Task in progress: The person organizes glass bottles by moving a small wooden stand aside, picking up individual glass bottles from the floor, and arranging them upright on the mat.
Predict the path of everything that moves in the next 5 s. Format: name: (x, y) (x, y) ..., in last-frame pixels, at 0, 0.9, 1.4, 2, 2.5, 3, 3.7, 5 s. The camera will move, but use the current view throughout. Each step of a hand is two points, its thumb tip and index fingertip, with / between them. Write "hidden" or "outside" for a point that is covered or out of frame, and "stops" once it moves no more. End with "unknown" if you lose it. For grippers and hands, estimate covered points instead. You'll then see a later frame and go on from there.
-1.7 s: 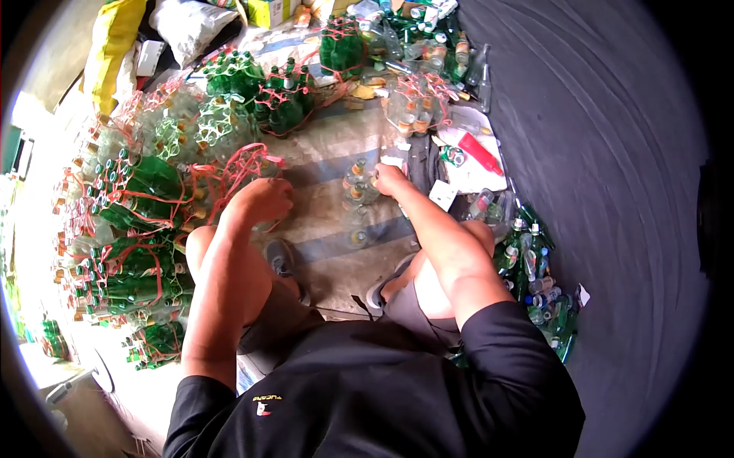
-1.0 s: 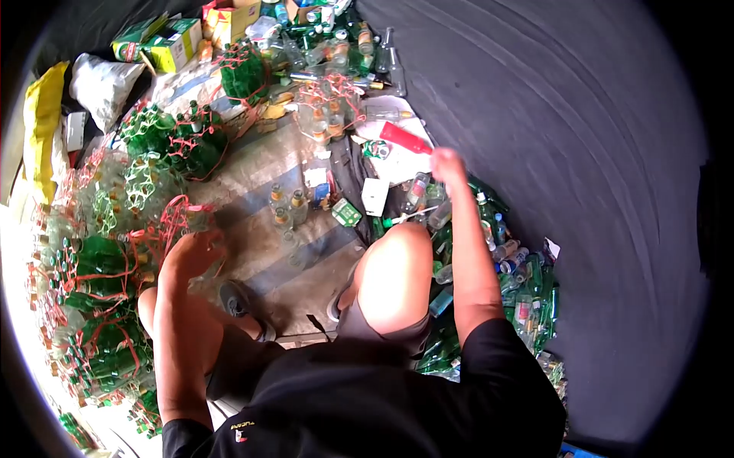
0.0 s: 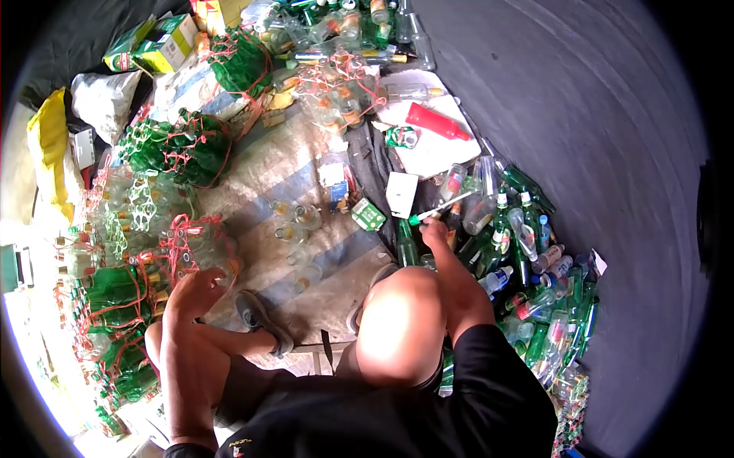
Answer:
clear glass bottle with orange label: (452, 221) (419, 211) (328, 242) (316, 245) stops
left hand: (222, 289)/(223, 275) (215, 298)/(217, 282) (205, 303)/(207, 291) (199, 308)/(200, 292) unknown
right hand: (422, 228)/(425, 218) (441, 191)/(443, 193) (330, 235)/(341, 234) (305, 234)/(317, 232) (303, 238)/(315, 235) (304, 247)/(316, 246) (513, 239)/(511, 239) (428, 272)/(444, 258)

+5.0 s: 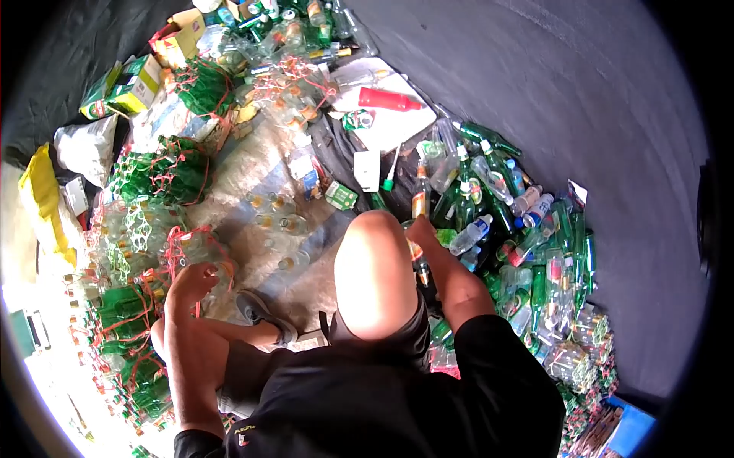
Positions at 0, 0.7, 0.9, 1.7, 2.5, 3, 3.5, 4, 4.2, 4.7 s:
clear glass bottle with orange label and gold neck: (419, 259) hidden hidden (224, 281) (294, 308) (298, 276) (300, 254) (297, 251) (299, 249) (301, 246)
left hand: (215, 280)/(214, 270) (212, 284)/(210, 274) (210, 283)/(210, 276) (226, 321)/(239, 270) (305, 332)/(294, 299) (224, 294)/(219, 275) (229, 300)/(224, 279) (232, 302)/(229, 281) (237, 301)/(236, 282) (287, 316)/(286, 296)
right hand: (406, 235)/(419, 219) (407, 229)/(418, 223) (418, 237)/(432, 223) (298, 249)/(307, 220) (279, 324)/(288, 305) (293, 274)/(300, 259) (297, 257)/(297, 247) (293, 252)/(288, 242) (301, 248)/(292, 237) (286, 281)/(283, 255)

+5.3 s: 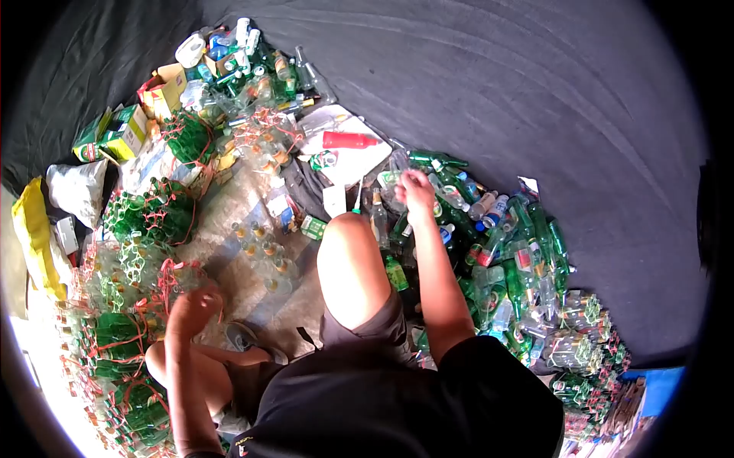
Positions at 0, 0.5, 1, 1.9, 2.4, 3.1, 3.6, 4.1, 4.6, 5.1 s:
clear glass bottle with gold neck: (378, 218) (379, 212) (346, 203) (189, 263) (188, 287) (228, 259) (234, 256) stops
left hand: (220, 306)/(219, 289) (227, 292)/(227, 286) (224, 290)/(222, 279) (145, 277)/(145, 261) (176, 275)/(164, 265) (226, 252)/(220, 247) (230, 250)/(224, 241) (214, 257)/(213, 240) (200, 278)/(202, 267) (216, 270)/(216, 261)
right hand: (401, 179)/(401, 176) (374, 225)/(384, 222) (343, 247)/(345, 234) (217, 275)/(204, 247) (206, 252)/(193, 225) (250, 213)/(249, 200) (249, 222)/(248, 209) (253, 220)/(252, 208) (379, 175)/(379, 176) (398, 196)/(399, 203)

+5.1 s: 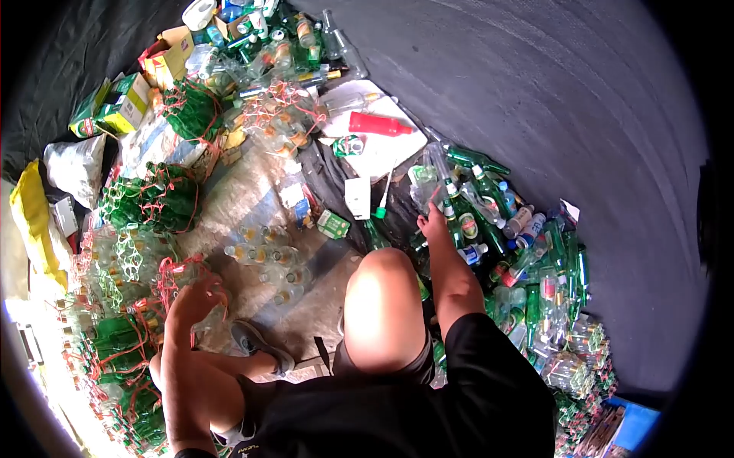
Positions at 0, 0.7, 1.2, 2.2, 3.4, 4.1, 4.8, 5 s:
clear glass bottle with red and yellow label: (432, 200) (398, 186) (184, 272) (236, 288) (248, 275) stops
left hand: (220, 298)/(219, 284) (214, 301)/(215, 285) (125, 282)/(140, 263) (229, 291)/(219, 276) (240, 285)/(232, 268) (180, 312)/(181, 299) (205, 300)/(201, 284) (207, 296)/(203, 283)
right hand: (431, 200)/(430, 206) (402, 201)/(399, 201) (233, 326)/(234, 303) (257, 281)/(261, 263) (263, 273)/(264, 259) (400, 202)/(401, 202) (423, 207)/(428, 206) (417, 205)/(433, 201)

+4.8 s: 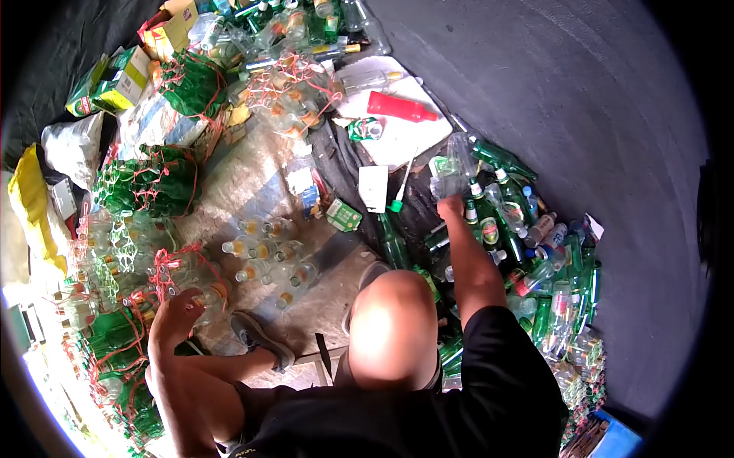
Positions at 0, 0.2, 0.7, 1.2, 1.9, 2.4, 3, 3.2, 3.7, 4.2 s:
plain clear glass bottle: (454, 187) (447, 187) (416, 195) (213, 216) (234, 373) (253, 316) (261, 304) (254, 299) hidden hidden
left hand: (200, 311)/(196, 291) (202, 307)/(197, 291) (199, 311)/(198, 292) (149, 348)/(140, 314) (227, 364)/(215, 353) (253, 316)/(245, 305) (262, 306)/(254, 295) (257, 307)/(249, 287) (189, 440)/(189, 431) (286, 439)/(290, 441)
right hand: (441, 202)/(447, 201) (437, 201)/(454, 198) (407, 205)/(408, 206) (297, 316)/(270, 254) (272, 330)/(268, 305) (288, 324)/(282, 306) (282, 318)/(281, 303) (288, 316)/(289, 305) (298, 308)/(292, 291) (284, 296)/(283, 279)

